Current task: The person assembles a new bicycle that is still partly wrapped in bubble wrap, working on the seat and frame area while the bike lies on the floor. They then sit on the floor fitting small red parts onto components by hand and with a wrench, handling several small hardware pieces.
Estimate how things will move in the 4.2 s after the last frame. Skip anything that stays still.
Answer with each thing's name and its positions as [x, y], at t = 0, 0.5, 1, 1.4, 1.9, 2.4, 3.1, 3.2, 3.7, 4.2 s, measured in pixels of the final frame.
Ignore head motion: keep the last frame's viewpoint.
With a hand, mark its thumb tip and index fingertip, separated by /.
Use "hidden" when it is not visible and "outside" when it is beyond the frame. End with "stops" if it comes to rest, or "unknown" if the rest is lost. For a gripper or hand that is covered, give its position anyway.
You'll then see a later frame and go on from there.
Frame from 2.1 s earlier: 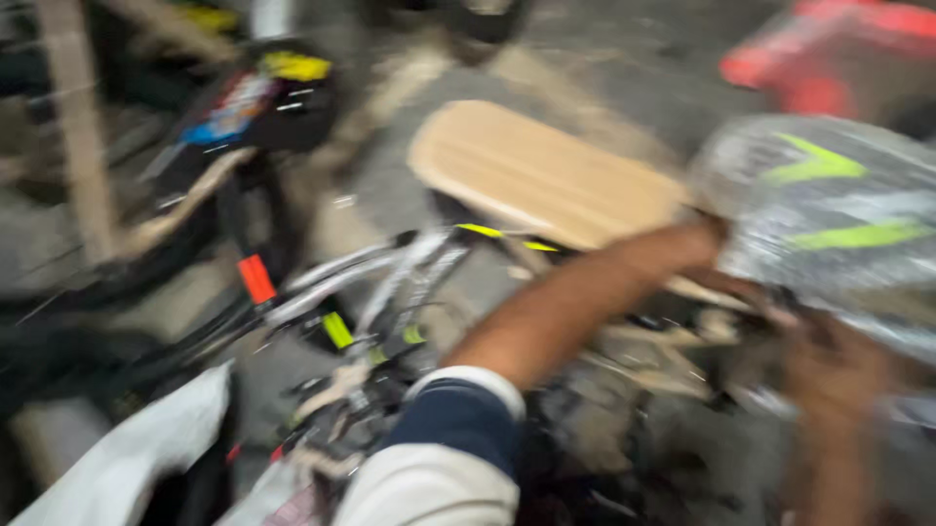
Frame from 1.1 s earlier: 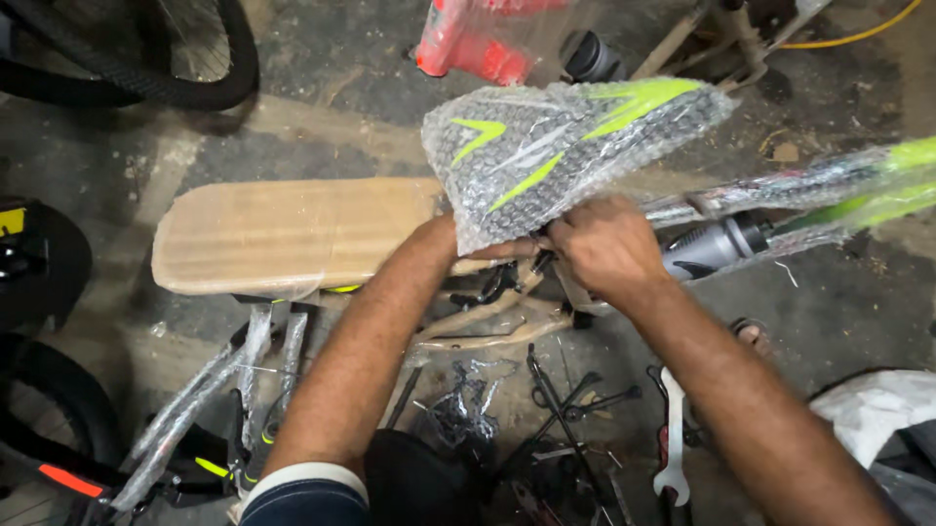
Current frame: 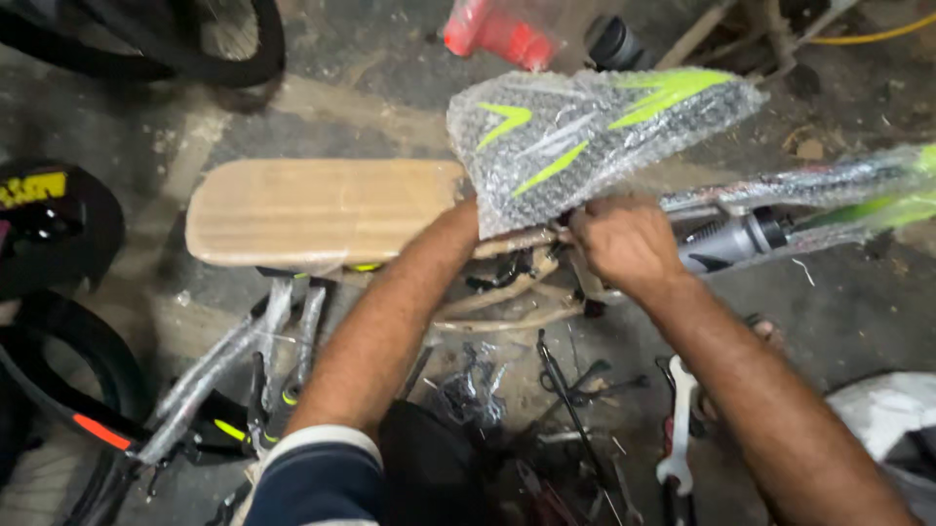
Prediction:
neon yellow bicycle frame with wrapped saddle and rack: [563, 212] [561, 209] [551, 223] [558, 251] [576, 248] [576, 252] [591, 255] [583, 258] [561, 247] [549, 237]
left hand: [570, 227]/[583, 193] [562, 227]/[570, 196] [542, 238]/[546, 212] [548, 254]/[549, 228] [459, 305]/[467, 280] [436, 284]/[445, 235] [463, 269]/[471, 236] [458, 264]/[462, 233] [436, 243]/[453, 214] [431, 220]/[423, 222]
right hand: [587, 242]/[594, 235] [570, 244]/[581, 234] [549, 262]/[570, 262] [556, 330]/[576, 303] [550, 278]/[580, 210] [571, 276]/[586, 203] [579, 275]/[594, 217] [569, 277]/[587, 220] [541, 275]/[574, 199] outside/[816, 514]

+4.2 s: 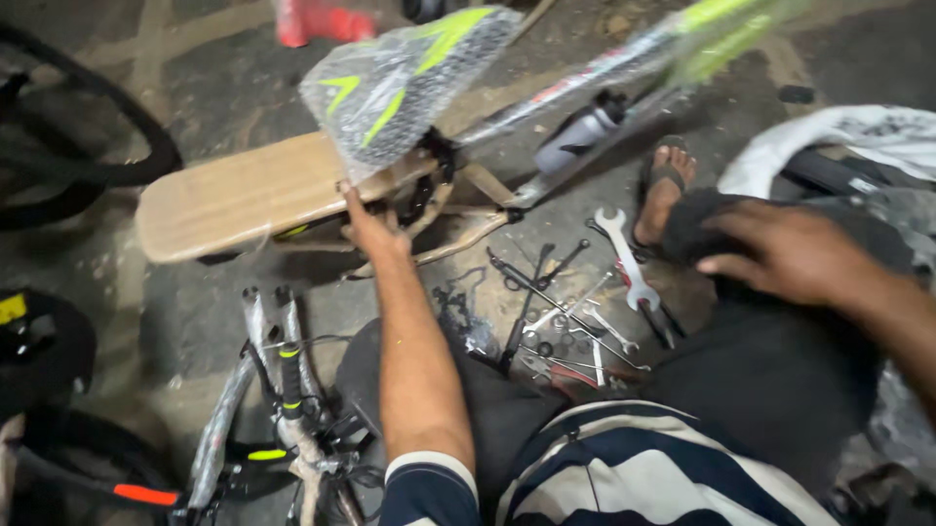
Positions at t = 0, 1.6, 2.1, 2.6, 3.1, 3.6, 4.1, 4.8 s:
neon yellow bicycle frame with wrapped saddle and rack: [439, 153] [458, 144] [561, 148] [622, 77] outside [753, 32] [671, 91] [701, 32]
left hand: [336, 173]/[342, 197] [326, 112]/[319, 119] [524, 143]/[445, 142] [810, 57]/outside outside [595, 327]/[538, 267] [551, 330]/[528, 302] [584, 262]/[544, 225]
right hand: [709, 274]/[711, 227] [624, 107]/[636, 45] [597, 171]/[593, 123] [628, 127]/[635, 70] [637, 47]/outside [691, 31]/[702, 8] [626, 81]/[640, 67] [678, 23]/[682, 15]

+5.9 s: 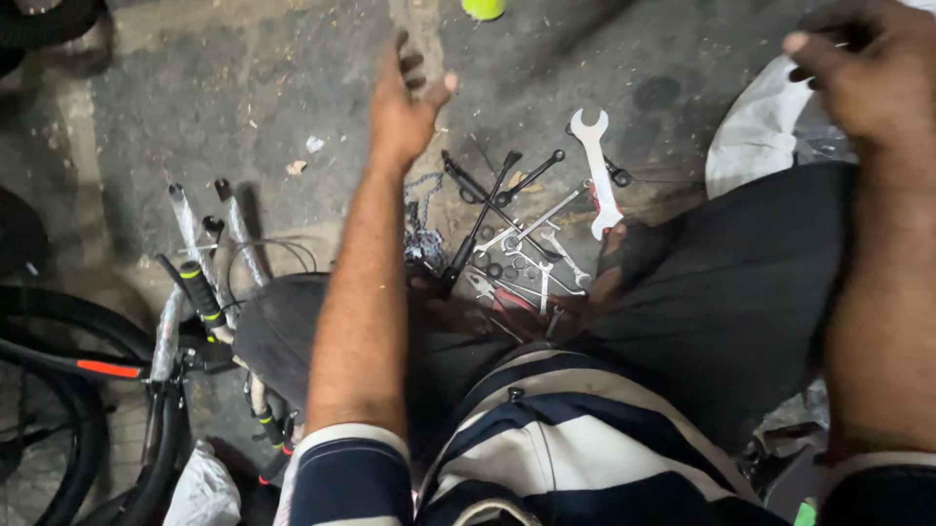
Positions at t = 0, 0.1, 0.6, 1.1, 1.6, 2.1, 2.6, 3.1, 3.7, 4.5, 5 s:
black axle with bearings: [455, 267] [455, 267] [471, 227] [475, 187] [499, 169] [507, 217] [517, 179] [560, 190] [580, 188] [545, 193] [550, 199]
black chain guard with colourful sticker: hidden hidden hidden hidden hidden [878, 511] [878, 511] [878, 511] [878, 511] [903, 516] [914, 503]
left hand: [454, 79]/[402, 28] [436, 130]/[415, 102] [491, 223]/[493, 215] [499, 219]/[498, 208] [494, 157]/[532, 166] [487, 242]/[495, 209] [453, 133]/[481, 161] [522, 175]/[528, 151] [538, 171]/[541, 150] [511, 191]/[512, 170] [505, 186]/[504, 163]
right hand: [789, 40]/[803, 25] [798, 43]/[812, 34] [763, 79]/[793, 73] [739, 102]/[769, 77] [574, 216]/[546, 172] [517, 292]/[502, 243] [640, 319]/[673, 317] [755, 442]/[788, 438] outside [763, 503]/[827, 511] [787, 469]/[825, 515]

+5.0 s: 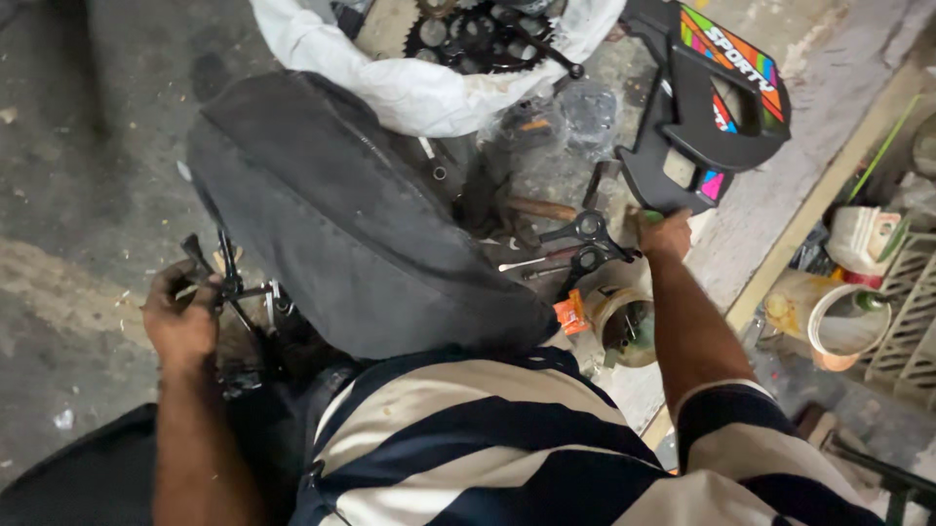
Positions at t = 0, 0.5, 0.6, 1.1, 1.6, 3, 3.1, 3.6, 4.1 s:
black axle with bearings: [193, 289] [153, 307] [136, 315] [57, 415] [120, 337] hidden hidden [139, 334] [120, 312]
small jar of red grease: [651, 226] [578, 33] outside [98, 402] [168, 319] [167, 333] [162, 333] [164, 293] [271, 213]
green jar cap: [651, 218] [600, 37] [523, 92] [74, 410] hidden hidden hidden hidden [291, 262]
left hand: [215, 278]/[191, 264] [190, 299]/[148, 271] [170, 312]/[133, 289] [55, 417]/[52, 386] [102, 344]/[125, 305] [70, 370]/[107, 329] [65, 371]/[103, 331] [115, 340]/[146, 312] [120, 321]/[107, 297]
right hand: [632, 200]/[683, 197] [589, 53]/[578, 40] [467, 45]/[438, 1] [139, 408]/[95, 370] [318, 262]/[279, 251] [214, 367]/[159, 348] [210, 367]/[157, 341] [186, 308]/[108, 250] [270, 235]/[230, 197]

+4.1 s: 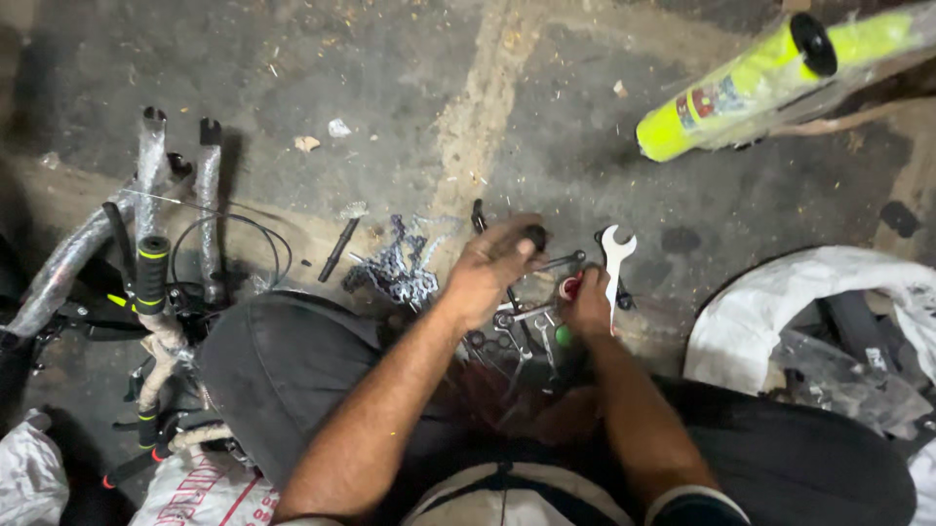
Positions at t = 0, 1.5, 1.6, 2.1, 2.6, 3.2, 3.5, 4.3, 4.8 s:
black axle with bearings: [529, 238] [556, 296] [553, 296] [551, 284] [554, 295] [556, 295] [559, 305] stops
left hand: [528, 245]/[536, 222] [544, 319]/[572, 274] [544, 317]/[566, 273] [546, 309]/[559, 269] [544, 314]/[556, 281] [549, 317]/[551, 286] [548, 321]/[549, 294] stops
right hand: [555, 291]/[585, 258] [573, 351]/[623, 304] [569, 362]/[637, 287] [562, 355]/[620, 323] [563, 361]/[625, 284] [566, 382]/[601, 296] [559, 371]/[578, 294] [572, 357]/[601, 305] [540, 391]/[619, 314]

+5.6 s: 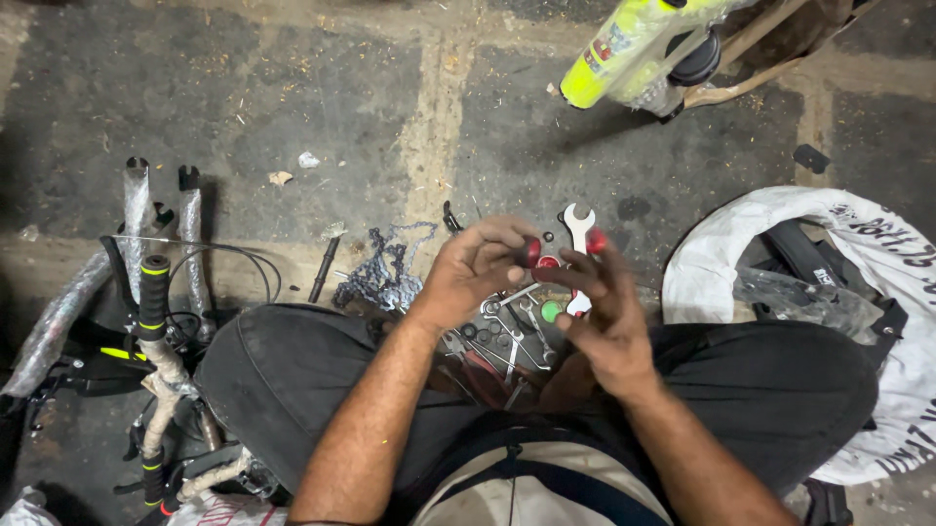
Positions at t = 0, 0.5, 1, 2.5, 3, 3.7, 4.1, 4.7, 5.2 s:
black axle with bearings: [526, 251] [530, 255] [532, 259] [537, 251] [537, 256] [535, 261] [528, 247] [535, 268] [532, 268]
left hand: [521, 274]/[519, 249] [524, 280]/[519, 255] [523, 281]/[519, 257] [528, 273]/[534, 233] [529, 274]/[533, 239] [527, 278]/[534, 251] [520, 260]/[531, 228] [529, 270]/[542, 247] [530, 286]/[539, 257]
right hand: [554, 326]/[593, 237] [549, 324]/[578, 263] [548, 332]/[567, 272] [593, 346]/[607, 239] [552, 313]/[565, 267] [572, 338]/[577, 249] [592, 341]/[618, 236] [550, 317]/[577, 265] [541, 338]/[583, 251]

